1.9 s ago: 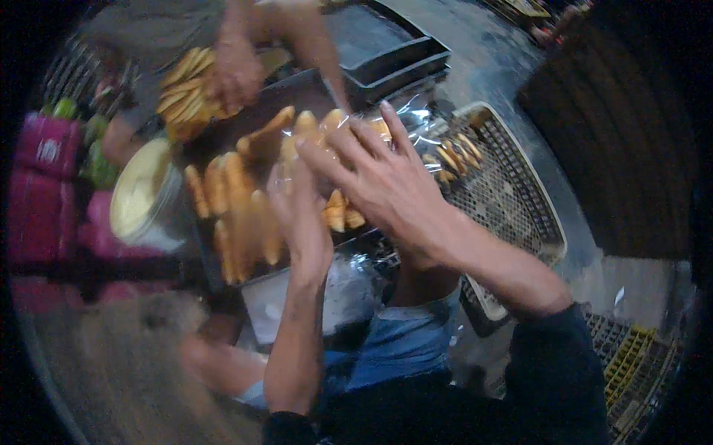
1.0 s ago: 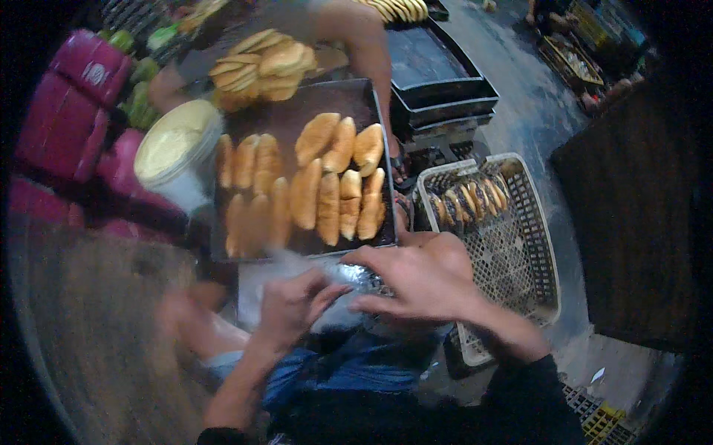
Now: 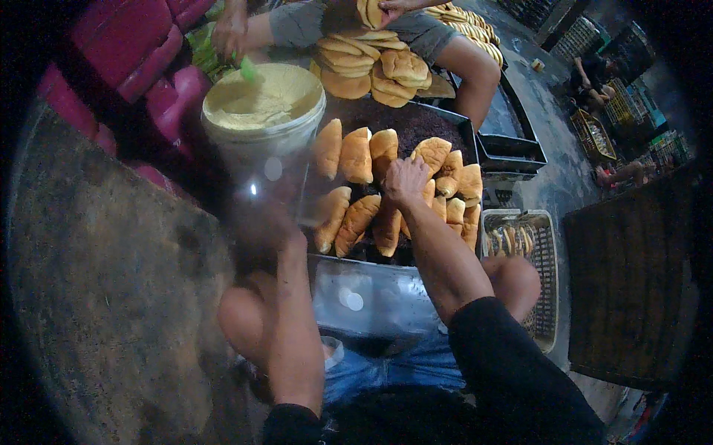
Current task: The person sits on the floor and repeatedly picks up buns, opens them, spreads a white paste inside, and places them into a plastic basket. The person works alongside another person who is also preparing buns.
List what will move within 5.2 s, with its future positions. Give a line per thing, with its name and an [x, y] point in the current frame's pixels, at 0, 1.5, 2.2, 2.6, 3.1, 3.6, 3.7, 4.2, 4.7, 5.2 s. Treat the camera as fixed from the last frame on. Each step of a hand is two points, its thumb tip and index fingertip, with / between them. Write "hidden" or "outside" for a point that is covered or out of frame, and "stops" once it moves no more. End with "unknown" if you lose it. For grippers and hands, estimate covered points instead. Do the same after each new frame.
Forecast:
golden filled bun: [383, 151] [372, 168] [536, 239] [536, 239] [536, 239] hidden hidden hidden hidden hidden
golden filled bun: [356, 156] [356, 156] [356, 156] [356, 156] [356, 156] [358, 158] [360, 160] [401, 161] [407, 196] [521, 228]
clear plastic bag: [278, 184] [358, 166] [536, 239] [536, 239] [536, 239] hidden hidden hidden hidden hidden
clear plastic bag: hidden hidden hidden [432, 278] [392, 220] [251, 188] [256, 182] [316, 174] [398, 199] [517, 226]
left hand: [236, 192]/[250, 178] [395, 193]/[408, 172] [385, 318]/[360, 326] [450, 312]/[436, 303] [327, 189]/[332, 192] [206, 190]/[220, 180] [208, 192]/[222, 181] [244, 187]/[253, 187] [381, 204]/[370, 179] [467, 249]/[448, 244]
right hand: [381, 178]/[397, 173] [487, 234]/[516, 200] [544, 212]/[563, 201] [479, 288]/[476, 281] [434, 226]/[424, 237] [369, 177]/[382, 170] [381, 175]/[390, 168] [426, 147]/[436, 132] [454, 195]/[462, 176] [510, 251]/[526, 234]

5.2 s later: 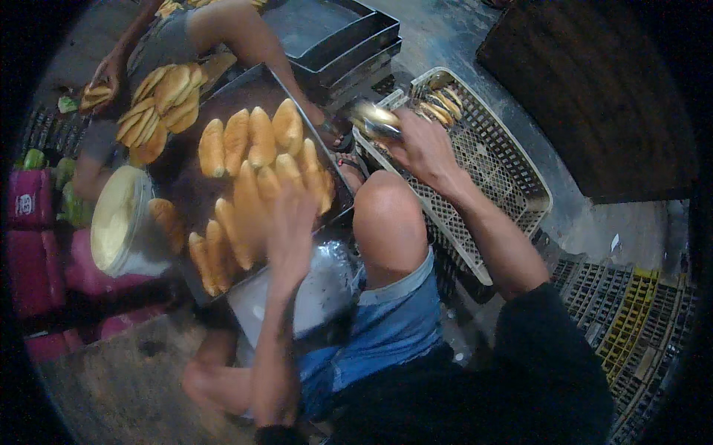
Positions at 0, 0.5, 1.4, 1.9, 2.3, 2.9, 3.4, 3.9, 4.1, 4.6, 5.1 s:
golden filled bun: [212, 148] [212, 148] [212, 148] [212, 148] [212, 148] [209, 178] [193, 220] [233, 171] [405, 115] [440, 181] hidden
clear plastic bag: hidden hidden [313, 265] [262, 230] [174, 250] [181, 252] [185, 234] [233, 172] [405, 115] [440, 181] hidden
left hand: [303, 207]/[299, 208] [307, 303]/[303, 319] [305, 250]/[299, 264] [227, 233]/[244, 219] [147, 280]/[152, 275] [154, 303]/[166, 288] [171, 277]/[177, 254] [233, 184]/[239, 159] [313, 171]/[308, 163] [302, 307]/[300, 322] [221, 258]/[270, 243]
right hand: [389, 152]/[395, 119] [369, 150]/[363, 131] [329, 195]/[334, 176] [318, 214]/[324, 211] [217, 154]/[236, 138] [210, 160]/[201, 154] [196, 182]/[203, 142] [281, 187]/[242, 135] [408, 140]/[413, 96] [383, 122]/[386, 99] [293, 233]/[290, 225]

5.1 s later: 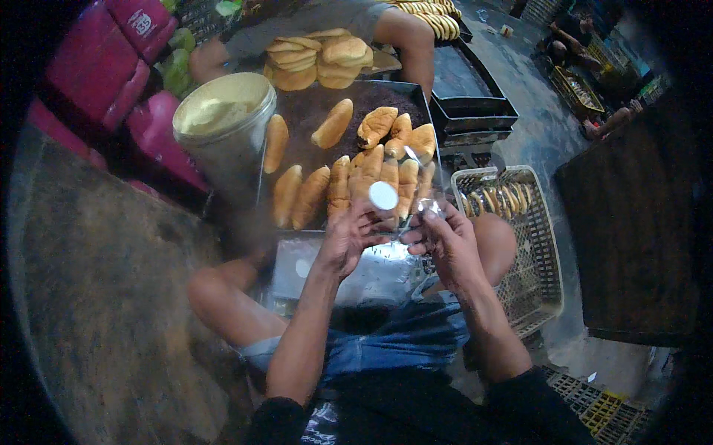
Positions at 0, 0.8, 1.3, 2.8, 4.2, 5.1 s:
golden filled bun: [332, 123] [332, 123] [329, 143] [341, 133] hidden hidden
clear plastic bag: [399, 195] [332, 153] [235, 168] [342, 134] hidden hidden
clear plastic bag: hidden hidden hidden hidden [359, 254] [270, 152]
left hand: [340, 195]/[381, 211] [275, 139]/[288, 142] [215, 180]/[212, 171] [321, 140]/[338, 135] [354, 267]/[347, 280] [236, 156]/[226, 150]
right hand: [425, 209]/[419, 205] [375, 151]/[371, 161] [314, 152]/[314, 143] [402, 144]/[416, 126] [381, 272]/[388, 242] [376, 123]/[400, 129]

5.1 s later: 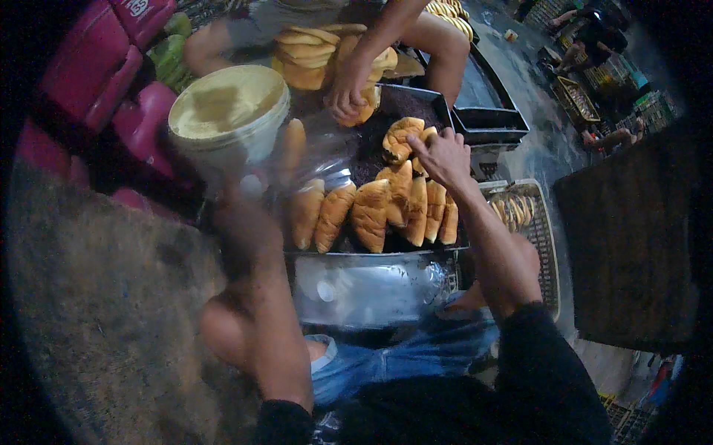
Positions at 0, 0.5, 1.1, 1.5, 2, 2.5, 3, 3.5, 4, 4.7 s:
golden filled bun: [403, 138] [415, 131] [429, 152] [367, 152] [537, 218] hidden hidden hidden hidden hidden
golden filled bun: hidden [354, 159] [354, 159] [354, 159] [354, 159] [354, 159] [354, 159] [350, 158] [367, 131] [413, 188]
clear plastic bag: [295, 167] [273, 180] [376, 161] [371, 155] [535, 218] hidden hidden hidden hidden hidden
clear plastic bag: hidden hidden hidden hidden hidden hidden [464, 233] [293, 157] [285, 155] [416, 195]
left hand: [254, 171]/[240, 161] [240, 188]/[230, 184] [286, 165]/[269, 163] [344, 180]/[358, 160] [425, 260]/[404, 257] [391, 307]/[373, 316] [387, 232]/[403, 224] [222, 167]/[225, 163] [211, 190]/[222, 179] [309, 202]/[314, 169]
right hand: [407, 138]/[427, 144] [418, 115]/[431, 110] [469, 129]/[469, 111] [453, 191]/[469, 159] [532, 231]/[544, 218] [523, 219]/[519, 198] [489, 244]/[477, 241] [377, 167]/[361, 146] [377, 134]/[383, 121] [440, 172]/[442, 140]

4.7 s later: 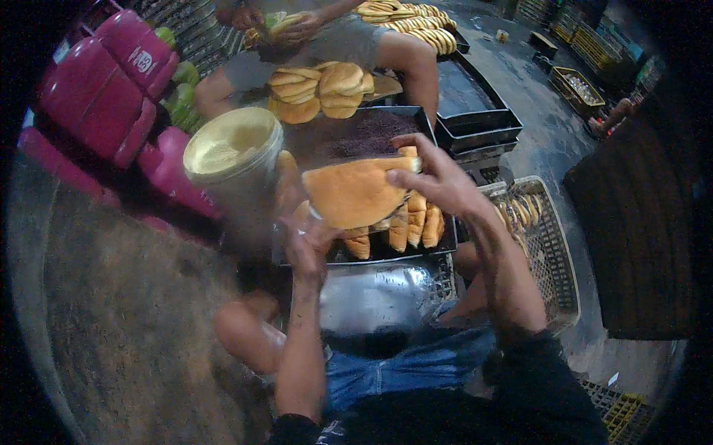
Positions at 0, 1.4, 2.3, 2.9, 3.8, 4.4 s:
golden filled bun: [356, 192] [548, 255] stops
golden filled bun: hidden [348, 172] [348, 172] [342, 161] [351, 183] [475, 161]
clear plastic bag: [351, 197] [548, 255] stops
clear plastic bag: hidden hidden [389, 216] [283, 181] [360, 184] [469, 160]
left hand: [284, 216]/[293, 191] [354, 306]/[340, 320] [320, 204]/[333, 209] [227, 197]/[239, 190] [290, 206]/[299, 186] [411, 187]/[403, 178]
right hand: [392, 177]/[398, 148] [493, 214]/[491, 186] [438, 215]/[435, 223] [376, 158]/[369, 148] [399, 159]/[407, 139] [483, 200]/[490, 173]

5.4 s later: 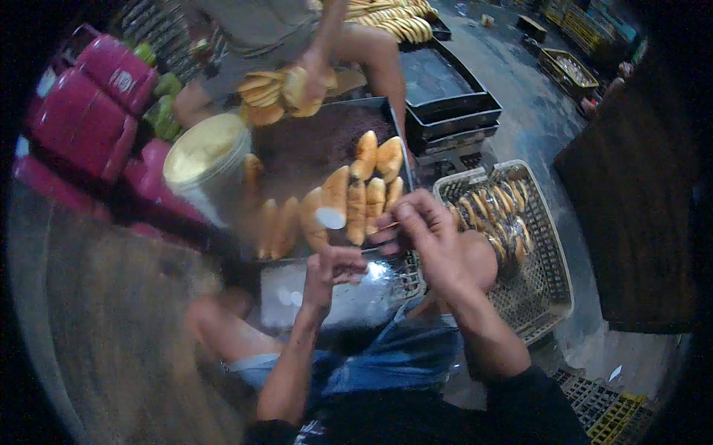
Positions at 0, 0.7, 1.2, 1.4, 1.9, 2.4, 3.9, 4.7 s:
golden filled bun: [364, 155] [370, 138] [366, 150] [366, 141] [320, 168] [401, 142] [531, 227] [531, 227]
clear plastic bag: [351, 226] [249, 189] [265, 181] [269, 173] [320, 175] [397, 143] [531, 227] [531, 227]
left hand: [351, 243]/[354, 243] [206, 207]/[209, 202] [215, 212]/[228, 198] [219, 202]/[231, 193] [255, 197]/[277, 172] [391, 169]/[380, 147] [298, 304]/[289, 311] [319, 278]/[305, 282]
right hand: [394, 211]/[389, 216] [366, 161]/[385, 153] [370, 135]/[378, 131] [375, 119]/[382, 111] [352, 141]/[358, 130] [412, 180]/[410, 147] [532, 258]/[541, 258] [394, 246]/[388, 202]

